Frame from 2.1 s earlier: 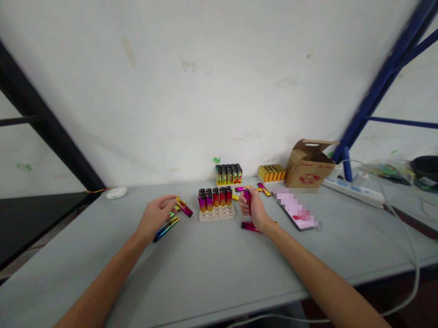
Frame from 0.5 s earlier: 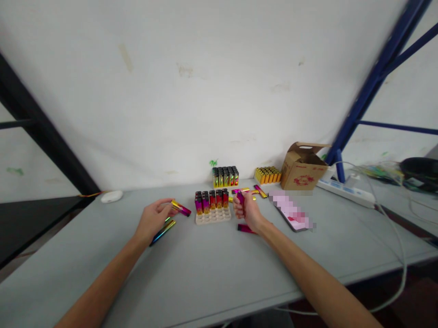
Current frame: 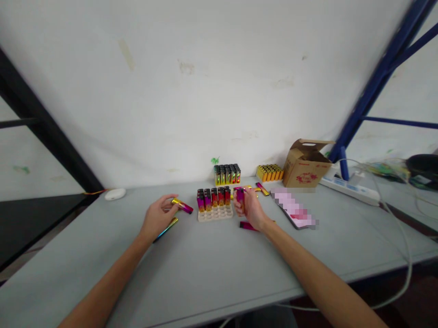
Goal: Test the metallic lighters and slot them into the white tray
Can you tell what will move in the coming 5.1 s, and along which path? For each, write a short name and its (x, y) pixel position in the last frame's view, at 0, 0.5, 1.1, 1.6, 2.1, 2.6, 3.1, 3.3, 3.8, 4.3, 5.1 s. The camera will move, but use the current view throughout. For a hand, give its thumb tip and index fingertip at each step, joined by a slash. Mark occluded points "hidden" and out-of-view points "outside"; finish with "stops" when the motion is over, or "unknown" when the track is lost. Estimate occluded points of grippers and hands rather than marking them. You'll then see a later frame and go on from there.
purple and gold metallic lighter: (241, 199) (234, 197) (218, 203) hidden hidden hidden hidden hidden hidden hidden hidden
purple and gold metallic lighter: (182, 206) (181, 205) (182, 204) (174, 191) (207, 205) (238, 192) (245, 196) (246, 195) (243, 196) stops
green and gold metallic lighter: (168, 217) (168, 217) (168, 217) (168, 217) (168, 217) (168, 217) (173, 211) stops
blue and gold metallic lighter: (166, 230) (166, 230) (166, 230) (166, 230) (166, 230) hidden hidden hidden (178, 213) (174, 224) (174, 224)
left hand: (183, 204)/(179, 198) (182, 203)/(179, 197) (182, 203)/(179, 196) (170, 194)/(164, 189) (203, 218)/(195, 212) (191, 207)/(189, 199) (185, 211)/(182, 204) (186, 211)/(182, 204) (186, 204)/(183, 199) (177, 200)/(177, 201) (177, 200)/(178, 204)
right hand: (241, 189)/(238, 200) (226, 195)/(224, 195) (217, 205)/(213, 200) (221, 203)/(215, 192) (214, 203)/(210, 207) (239, 184)/(237, 191) (244, 182)/(245, 199) (245, 184)/(247, 198) (243, 184)/(240, 196) (243, 188)/(245, 200) (241, 190)/(243, 200)

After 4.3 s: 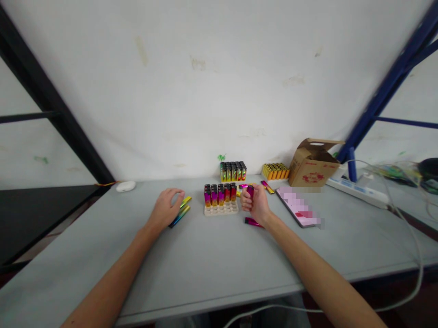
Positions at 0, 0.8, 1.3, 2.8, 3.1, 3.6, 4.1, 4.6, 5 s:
purple and gold metallic lighter: (250, 194) (249, 194) (247, 195) (234, 195) (234, 195) (234, 193) (234, 193) hidden hidden
purple and gold metallic lighter: (255, 222) (255, 222) (255, 222) hidden hidden (259, 225) (244, 222) (242, 196) (265, 185)
right hand: (249, 184)/(251, 196) (247, 186)/(248, 196) (247, 184)/(245, 196) (232, 197)/(231, 191) (234, 196)/(229, 190) (251, 220)/(250, 214) (243, 216)/(241, 215) (245, 185)/(239, 194) (253, 182)/(257, 189)

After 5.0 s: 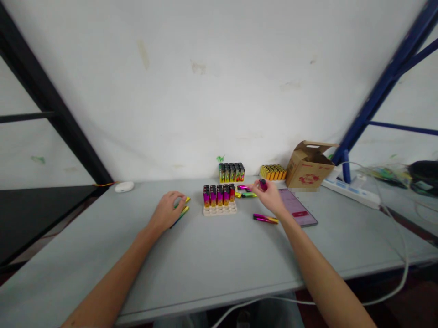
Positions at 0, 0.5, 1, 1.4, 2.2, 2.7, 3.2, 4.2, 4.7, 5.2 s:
purple and gold metallic lighter: (263, 186) (263, 189) (267, 187) (242, 194) (244, 193) (244, 193) (245, 196) (242, 197) (246, 191) (241, 192)
blue and gold metallic lighter: (179, 217) (179, 217) (179, 217) (179, 217) (179, 217) (182, 209) stops
left hand: (186, 198)/(186, 200) (186, 197)/(186, 199) (186, 197)/(186, 200) (187, 198)/(187, 200) (186, 199)/(186, 198) (192, 207)/(189, 194) stops
right hand: (251, 183)/(255, 190) (258, 188)/(256, 186) (262, 186)/(266, 173) (237, 185)/(235, 197) (246, 180)/(242, 196) (244, 180)/(241, 195) (244, 184)/(244, 198) (239, 188)/(239, 198) (245, 182)/(243, 189) (235, 193)/(233, 191)

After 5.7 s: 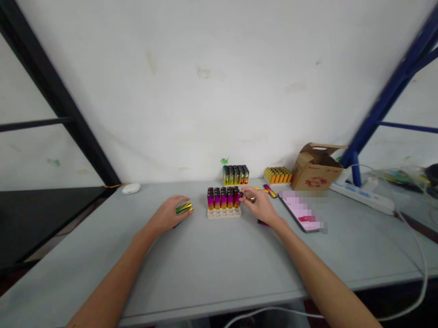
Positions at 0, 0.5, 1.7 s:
right hand: (241, 198)/(240, 192) (242, 199)/(240, 192) (250, 213)/(248, 213)

